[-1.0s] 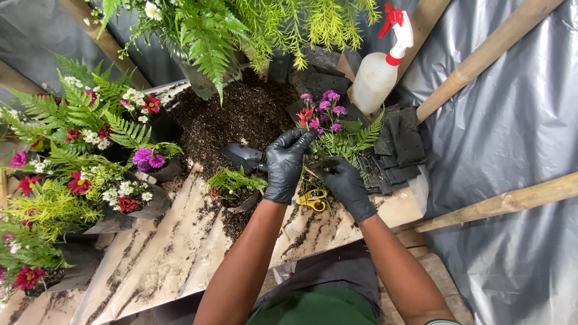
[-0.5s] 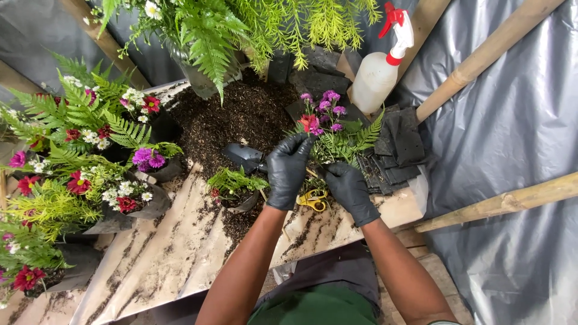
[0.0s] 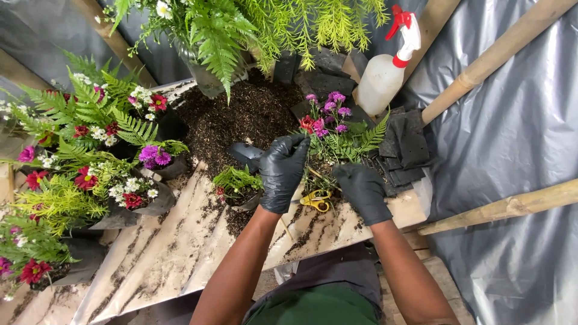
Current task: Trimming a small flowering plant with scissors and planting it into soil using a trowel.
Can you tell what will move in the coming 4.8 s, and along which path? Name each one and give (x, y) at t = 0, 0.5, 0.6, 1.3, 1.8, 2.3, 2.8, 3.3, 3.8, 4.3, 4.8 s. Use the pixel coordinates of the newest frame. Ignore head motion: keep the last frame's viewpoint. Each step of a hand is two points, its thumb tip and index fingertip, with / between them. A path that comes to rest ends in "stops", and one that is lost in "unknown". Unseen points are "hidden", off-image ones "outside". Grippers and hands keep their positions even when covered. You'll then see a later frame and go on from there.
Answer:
small red flower sprig: (307, 124) (310, 162) (304, 167) (278, 182) (261, 185) (263, 193) (260, 183) (257, 190) (265, 186) (262, 186) (244, 183)
left hand: (310, 141)/(307, 138) (307, 176)/(302, 171) (301, 181)/(296, 174) (256, 213)/(214, 192) (263, 207)/(226, 183) (262, 207)/(228, 185) (261, 206)/(232, 187) (262, 204)/(228, 183) (259, 204)/(231, 185) (260, 203)/(230, 186) (263, 205)/(225, 176)
right hand: (329, 173)/(333, 166) (301, 181)/(302, 176) (294, 184)/(296, 178) (264, 190)/(266, 182) (254, 188)/(259, 179) (257, 193)/(256, 180) (257, 195)/(265, 184) (256, 197)/(261, 187) (259, 192)/(267, 185) (258, 193)/(266, 188) (271, 200)/(271, 191)

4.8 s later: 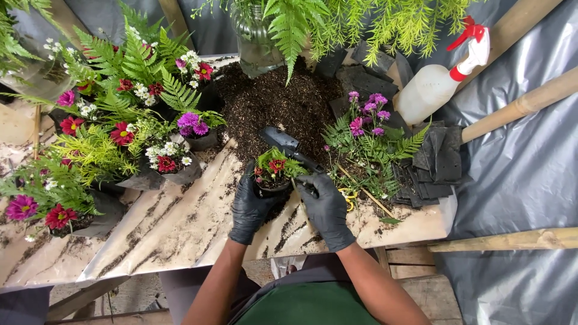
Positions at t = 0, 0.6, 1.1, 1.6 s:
left hand: (292, 191)/(259, 155) (290, 194)/(269, 168) (284, 195)/(267, 173) (276, 199)/(258, 172)

